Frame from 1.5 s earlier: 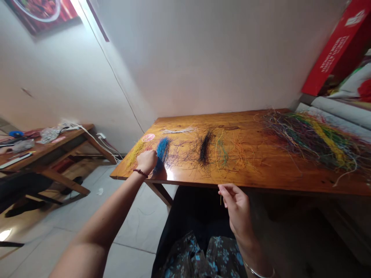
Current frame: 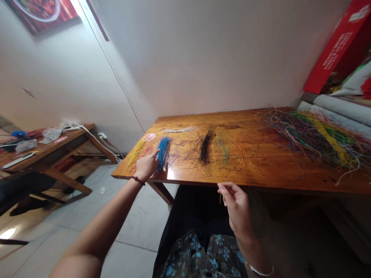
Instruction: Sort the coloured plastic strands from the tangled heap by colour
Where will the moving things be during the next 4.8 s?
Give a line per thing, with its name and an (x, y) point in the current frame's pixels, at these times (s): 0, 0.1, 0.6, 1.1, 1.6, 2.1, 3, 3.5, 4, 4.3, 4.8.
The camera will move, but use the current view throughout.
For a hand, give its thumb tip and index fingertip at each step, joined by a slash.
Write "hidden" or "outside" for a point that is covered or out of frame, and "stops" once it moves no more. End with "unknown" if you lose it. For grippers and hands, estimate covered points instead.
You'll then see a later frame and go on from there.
yellow plastic strand: (220, 196) (220, 196) (220, 196) (221, 197) (218, 197) (198, 190) (191, 188) (181, 182) stops
left hand: (157, 159)/(159, 150) (157, 158)/(159, 150) (157, 158)/(161, 153) (159, 155)/(162, 152) (166, 155)/(163, 151) (192, 184)/(194, 188) (186, 179)/(184, 183) (164, 160)/(163, 165) (160, 158)/(158, 162) (161, 159)/(160, 163) (164, 160)/(163, 164)
right hand: (219, 185)/(218, 188) (219, 185)/(218, 188) (219, 185)/(217, 188) (220, 185)/(218, 188) (216, 186)/(215, 189) (197, 194)/(196, 199) (194, 197)/(194, 201) (193, 200)/(193, 203) stops

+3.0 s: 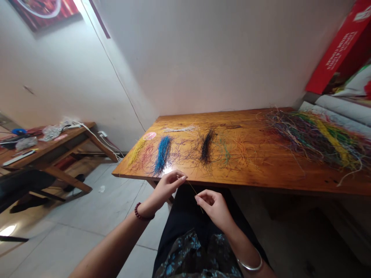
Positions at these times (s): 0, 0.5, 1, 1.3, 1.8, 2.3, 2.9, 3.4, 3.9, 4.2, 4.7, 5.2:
yellow plastic strand: (192, 188) (182, 181) (180, 183) (180, 185) (181, 183) (191, 183) (190, 191) (192, 193) (182, 187) (179, 187) (176, 189) (178, 198)
left hand: (187, 178)/(185, 182) (166, 159)/(164, 163) (162, 157)/(160, 161) (163, 158)/(161, 162) (166, 159)/(164, 163) (182, 171)/(179, 178) (189, 179)/(190, 183) (192, 182)/(193, 185) (174, 169)/(175, 169) (165, 163)/(166, 165) (155, 158)/(155, 161) (156, 161)/(152, 155)
right hand: (195, 197)/(195, 201) (195, 199)/(194, 203) (193, 200)/(194, 204) (194, 200)/(194, 204) (193, 199)/(194, 204) (193, 199)/(194, 203) (192, 200)/(193, 205) (191, 201)/(192, 205) (190, 203)/(190, 206) (190, 205)/(189, 207) (189, 208)/(189, 210) (189, 208)/(189, 210)

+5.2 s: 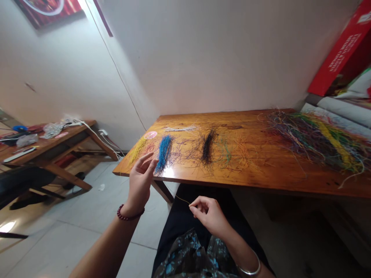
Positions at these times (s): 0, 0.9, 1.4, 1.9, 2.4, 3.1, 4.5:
yellow plastic strand: (179, 198) (196, 185) (199, 183) (204, 185) (194, 190) (188, 197) (188, 198)
left hand: (158, 160)/(154, 154) (173, 182)/(168, 187) (198, 198)/(192, 200) (200, 198)/(194, 199) (190, 189)/(192, 187) (187, 187)/(189, 185) (171, 201)/(175, 204)
right hand: (190, 208)/(190, 210) (188, 211)/(190, 213) (195, 198)/(195, 205) (201, 195)/(199, 199) (192, 203)/(193, 208) (187, 208)/(189, 212) (200, 193)/(202, 198)

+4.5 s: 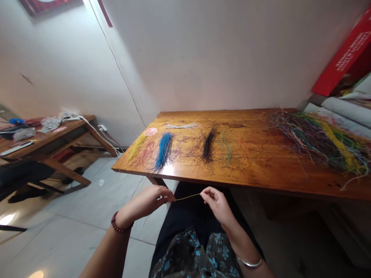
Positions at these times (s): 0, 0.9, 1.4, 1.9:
yellow plastic strand: (188, 197) (135, 162) (133, 148) (136, 145)
left hand: (170, 199)/(175, 203) (138, 158)/(139, 159) (133, 146)/(132, 148) (142, 140)/(137, 142)
right hand: (201, 192)/(202, 197) (202, 192)/(203, 196) (203, 191)/(203, 194) (208, 189)/(207, 193)

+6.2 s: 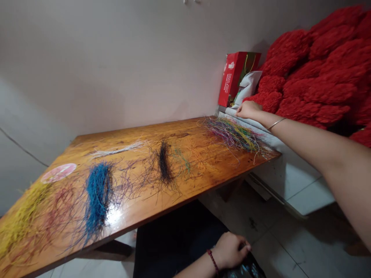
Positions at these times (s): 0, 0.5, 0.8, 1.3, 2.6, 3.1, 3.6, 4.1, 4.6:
small tangle of orange and dark strands: (233, 117) (235, 107) (240, 95) (240, 88) (155, 120) (149, 124) (154, 126) (156, 129) (160, 133)
dark purple plastic strand: hidden hidden hidden hidden hidden hidden (127, 117) (135, 127) (145, 140)
right hand: (235, 115)/(237, 114) (242, 100)/(243, 99) (248, 89)/(250, 90) (250, 88)/(250, 88) (177, 113)/(176, 116) (170, 115)/(171, 120) (179, 111)/(178, 113) (178, 114)/(177, 116) (174, 118)/(172, 120)

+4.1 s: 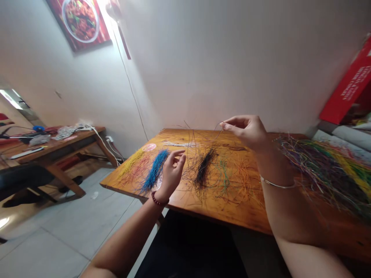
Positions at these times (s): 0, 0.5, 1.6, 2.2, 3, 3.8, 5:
small tangle of orange and dark strands: (196, 135) (199, 139) (203, 140) (204, 140) (207, 135) (224, 121) (199, 141)
dark purple plastic strand: (180, 130) (185, 142) (181, 129) (177, 122) (163, 135) (168, 164) hidden
left hand: (185, 156)/(185, 154) (194, 154)/(195, 156) (191, 149)/(191, 151) (180, 144)/(180, 146) (161, 149)/(163, 149) (168, 164)/(166, 169) (192, 157)/(192, 159)
right hand: (219, 125)/(221, 127) (215, 129)/(215, 130) (215, 129)/(215, 130) (213, 131)/(213, 132) (226, 124)/(227, 124) (247, 114)/(249, 114) (219, 128)/(221, 128)

